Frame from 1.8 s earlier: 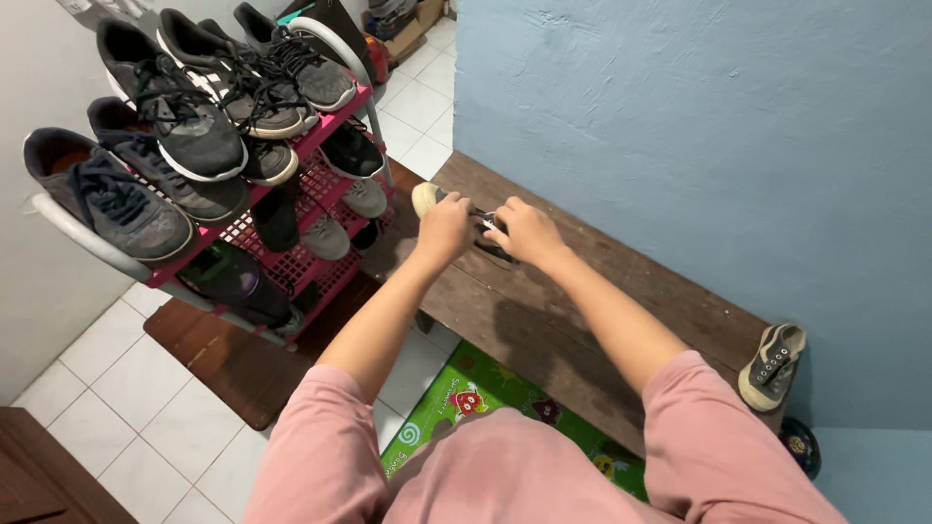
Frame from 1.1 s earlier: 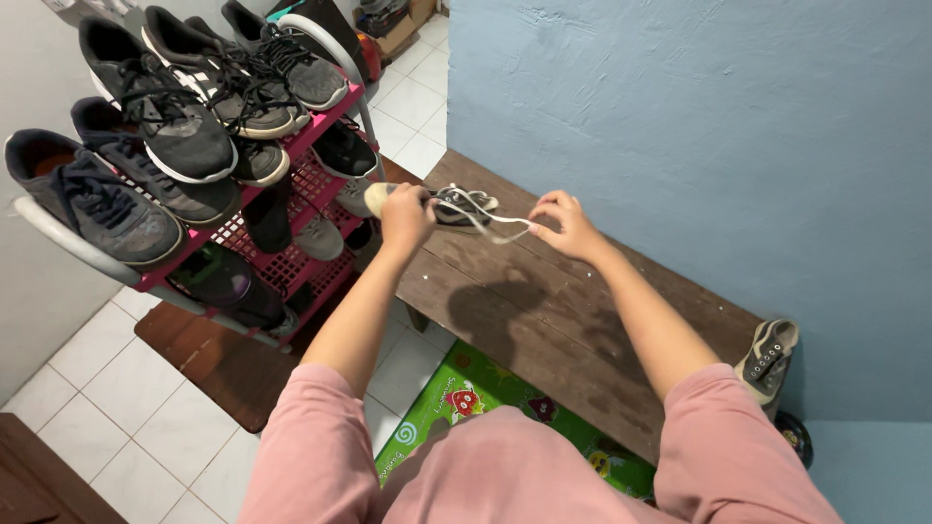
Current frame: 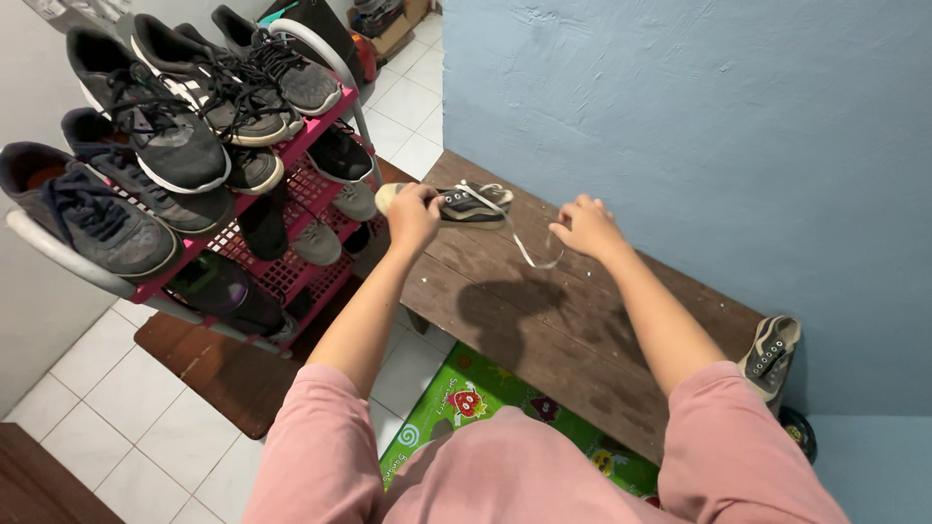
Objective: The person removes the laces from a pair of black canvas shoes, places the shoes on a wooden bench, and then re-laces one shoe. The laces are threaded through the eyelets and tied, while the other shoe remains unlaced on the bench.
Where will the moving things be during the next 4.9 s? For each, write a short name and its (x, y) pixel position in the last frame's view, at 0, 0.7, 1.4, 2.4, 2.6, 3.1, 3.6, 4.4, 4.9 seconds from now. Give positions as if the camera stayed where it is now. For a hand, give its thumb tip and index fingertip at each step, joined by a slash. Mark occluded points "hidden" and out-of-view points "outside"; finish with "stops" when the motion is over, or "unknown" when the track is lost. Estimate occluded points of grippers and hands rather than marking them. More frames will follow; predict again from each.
black canvas shoe with cream sole: (446, 204) (482, 211) (484, 221) (478, 241) (474, 224) (474, 220) (474, 225) (464, 216) (447, 217)
white shoelace: (513, 231) (503, 243) (494, 245) (492, 251) (494, 241) (496, 237) (500, 222) stops
left hand: (441, 199)/(435, 198) (469, 218)/(468, 210) (486, 240)/(483, 227) (483, 241)/(474, 233) (481, 240)/(477, 233) (479, 238)/(473, 231) (471, 230)/(468, 224) (464, 223)/(464, 216) (447, 225)/(446, 213)
right hand: (556, 228)/(564, 222) (517, 220)/(519, 211) (504, 231)/(498, 222) (505, 238)/(508, 230) (502, 231)/(506, 226) (518, 211)/(523, 210) (535, 189)/(537, 195) (564, 179)/(555, 193) (568, 192)/(565, 198)

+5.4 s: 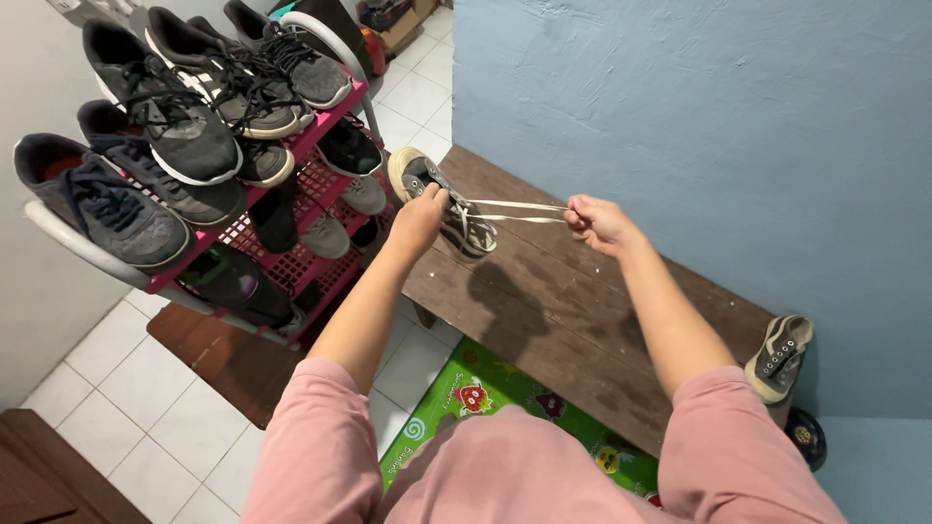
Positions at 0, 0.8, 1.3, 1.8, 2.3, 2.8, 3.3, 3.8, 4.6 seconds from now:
black canvas shoe with cream sole: (443, 202) (460, 198) (481, 203) (476, 206) (460, 209) (478, 239) (473, 243) (432, 225) (465, 206)
white shoelace: (502, 217) (487, 225) (502, 229) (506, 226) (526, 252) (499, 250) (497, 242) (496, 219) (484, 224)
left hand: (438, 209)/(443, 201) (454, 209)/(459, 201) (472, 218)/(477, 211) (467, 216)/(470, 212) (459, 214)/(454, 204) (481, 226)/(477, 218) (479, 228)/(474, 222) (440, 225)/(431, 217) (478, 217)/(471, 212)
right hand: (566, 199)/(560, 211) (552, 206)/(554, 210) (507, 210)/(512, 208) (538, 212)/(539, 211) (579, 214)/(588, 204) (493, 235)/(503, 225) (500, 235)/(506, 230) (561, 215)/(571, 212) (501, 239)/(506, 225)

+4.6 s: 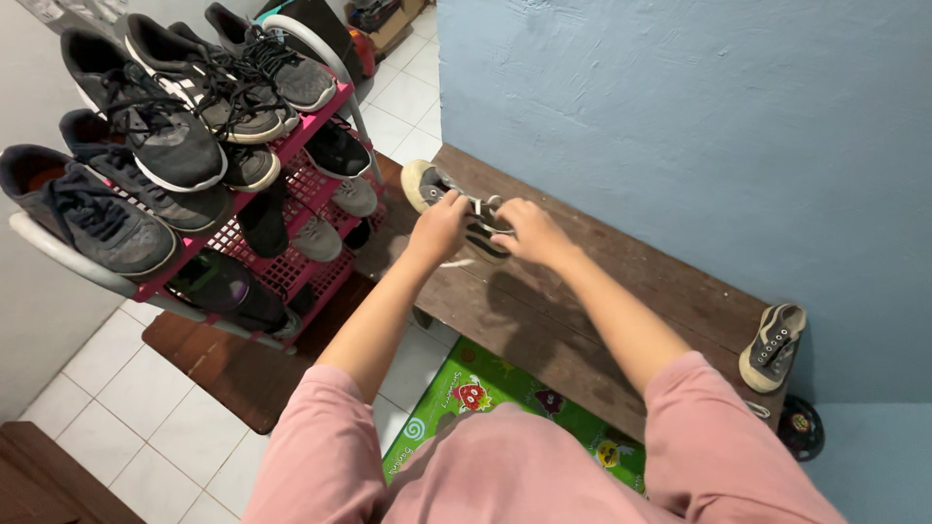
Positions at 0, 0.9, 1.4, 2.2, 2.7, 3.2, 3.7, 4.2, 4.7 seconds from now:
black canvas shoe with cream sole: (459, 205) (417, 214) (456, 212) (454, 207) (479, 225) (467, 237) (453, 234) (465, 230) (452, 231)
white shoelace: (479, 223) (537, 235) (464, 256) (524, 289) (531, 289) (525, 289) (510, 249) (525, 260) (527, 260)
left hand: (472, 216)/(465, 211) (429, 212)/(420, 207) (470, 218)/(462, 213) (451, 219)/(455, 214) (466, 246)/(465, 244) (483, 227)/(488, 239) (469, 226)/(467, 232) (474, 217)/(477, 231) (462, 214)/(469, 228)
right hand: (496, 238)/(501, 223) (588, 230)/(595, 214) (487, 235)/(494, 232) (535, 229)/(536, 209) (512, 225)/(512, 218) (492, 242)/(497, 236) (549, 176)/(548, 188) (512, 232)/(518, 219) (529, 244)/(537, 236)

